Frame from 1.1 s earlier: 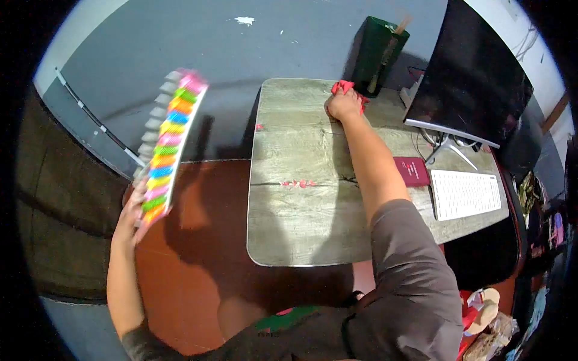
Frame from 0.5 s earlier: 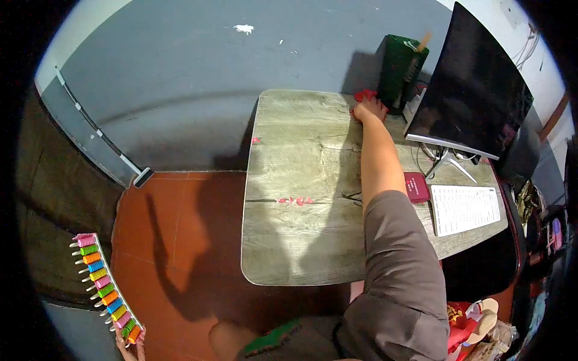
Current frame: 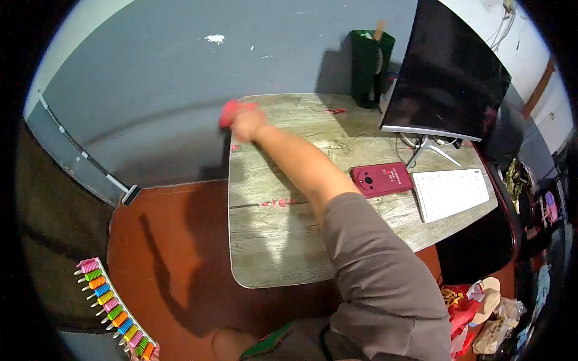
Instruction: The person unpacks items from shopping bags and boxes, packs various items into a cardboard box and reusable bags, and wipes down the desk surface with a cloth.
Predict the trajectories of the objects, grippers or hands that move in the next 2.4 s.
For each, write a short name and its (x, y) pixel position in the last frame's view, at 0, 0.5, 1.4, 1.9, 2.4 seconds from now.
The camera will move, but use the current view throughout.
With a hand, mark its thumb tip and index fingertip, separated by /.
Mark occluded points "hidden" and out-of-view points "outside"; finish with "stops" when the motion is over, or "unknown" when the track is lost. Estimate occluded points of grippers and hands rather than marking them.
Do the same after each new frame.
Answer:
colorful bead abacus: (114, 309) (118, 313) (116, 304) (249, 103) (293, 92)
red cloth: (235, 114) (351, 78) (339, 117) (331, 252) (368, 239)
left hand: (134, 352)/(135, 340) outside/(139, 351) (131, 351)/(130, 333) (205, 122)/(225, 126) (251, 87)/(244, 93)
right hand: (242, 128)/(239, 124) (353, 47)/(364, 34) (301, 113)/(313, 104) (337, 274)/(313, 260) (374, 261)/(362, 244)

